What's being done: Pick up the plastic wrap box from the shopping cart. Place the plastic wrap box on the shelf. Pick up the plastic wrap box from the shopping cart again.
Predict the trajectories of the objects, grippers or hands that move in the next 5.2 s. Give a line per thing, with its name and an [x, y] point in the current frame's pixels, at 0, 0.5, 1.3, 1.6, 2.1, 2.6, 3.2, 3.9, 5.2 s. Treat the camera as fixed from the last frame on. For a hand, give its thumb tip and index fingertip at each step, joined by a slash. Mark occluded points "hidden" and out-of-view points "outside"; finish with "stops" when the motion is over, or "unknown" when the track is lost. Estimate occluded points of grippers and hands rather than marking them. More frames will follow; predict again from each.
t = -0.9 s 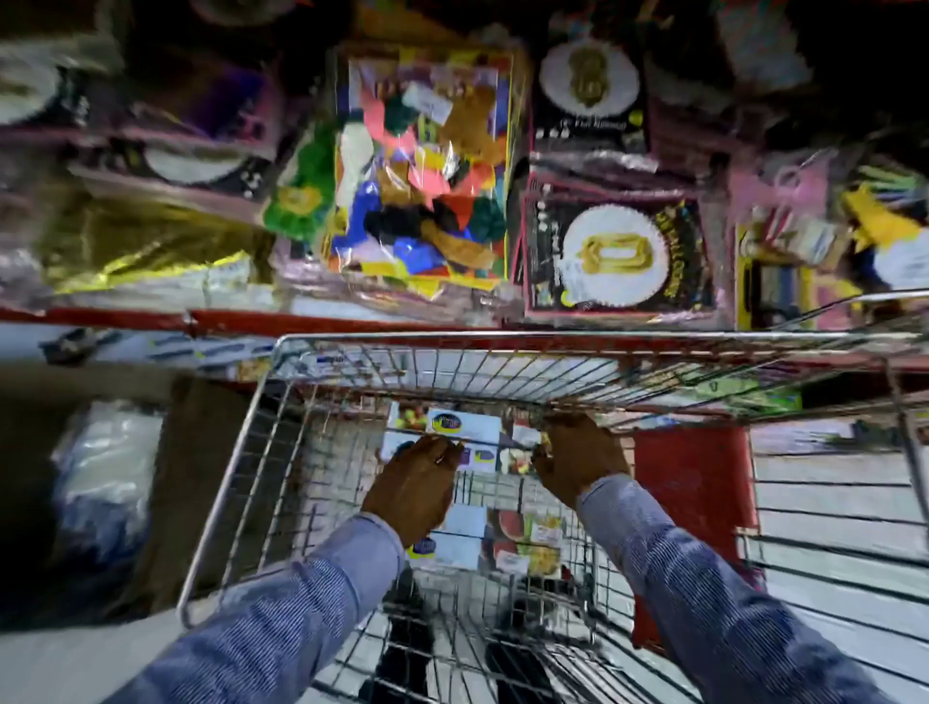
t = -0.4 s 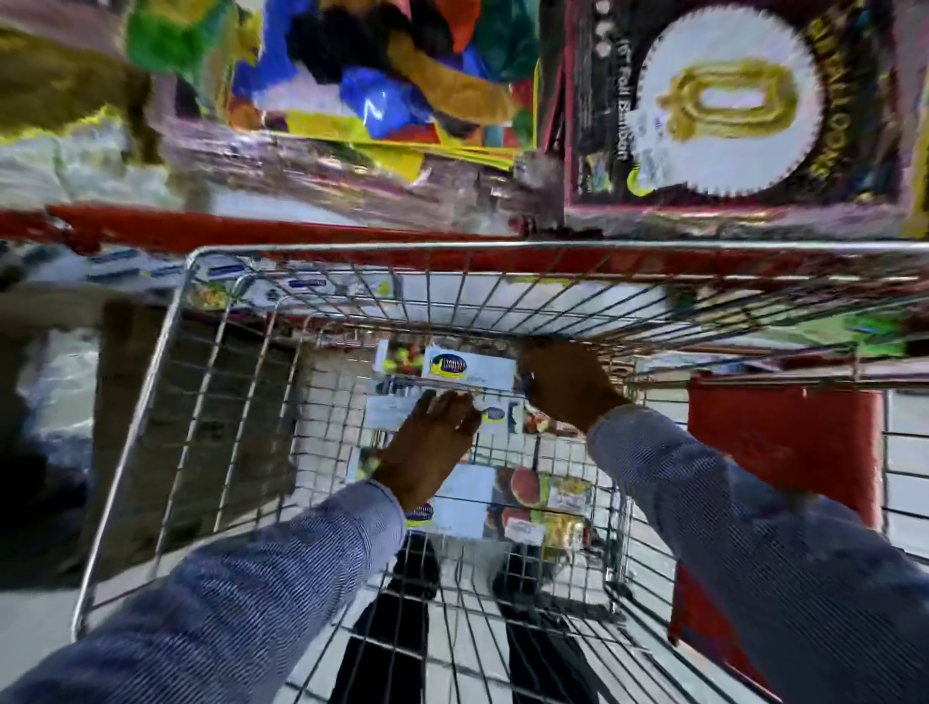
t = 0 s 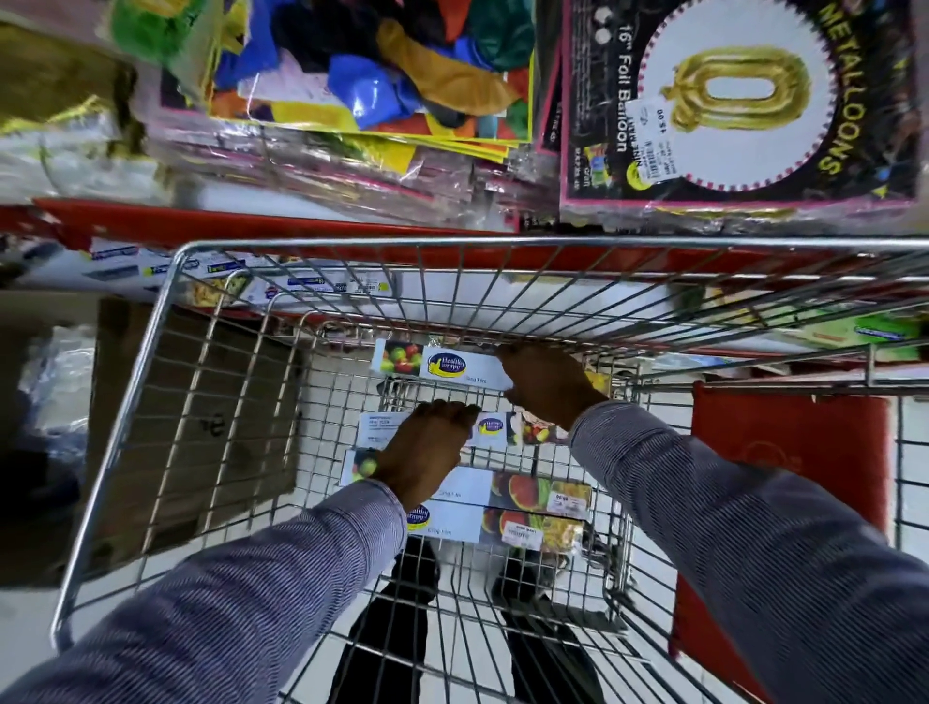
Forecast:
light blue plastic wrap box: [491, 369] [480, 335] hidden hidden hidden hidden hidden hidden hidden
light blue plastic wrap box: [467, 431] [476, 464] hidden hidden hidden hidden hidden hidden hidden
left hand: [445, 436]/[476, 395] [432, 548]/[467, 433] unknown
right hand: [515, 390]/[505, 346] [528, 403]/[532, 307] unknown

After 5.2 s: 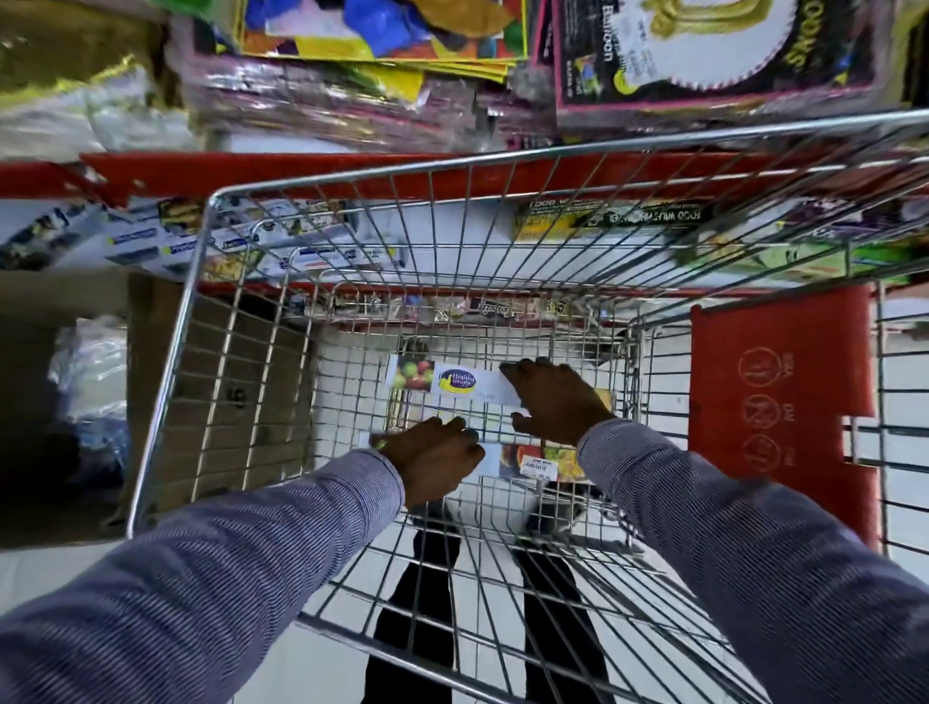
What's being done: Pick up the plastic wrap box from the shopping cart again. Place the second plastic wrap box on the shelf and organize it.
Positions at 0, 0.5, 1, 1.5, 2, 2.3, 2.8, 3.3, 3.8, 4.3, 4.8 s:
left hand: [453, 466]/[463, 449] [461, 448]/[472, 416] unknown
right hand: [517, 416]/[509, 367] [519, 380]/[513, 320] unknown

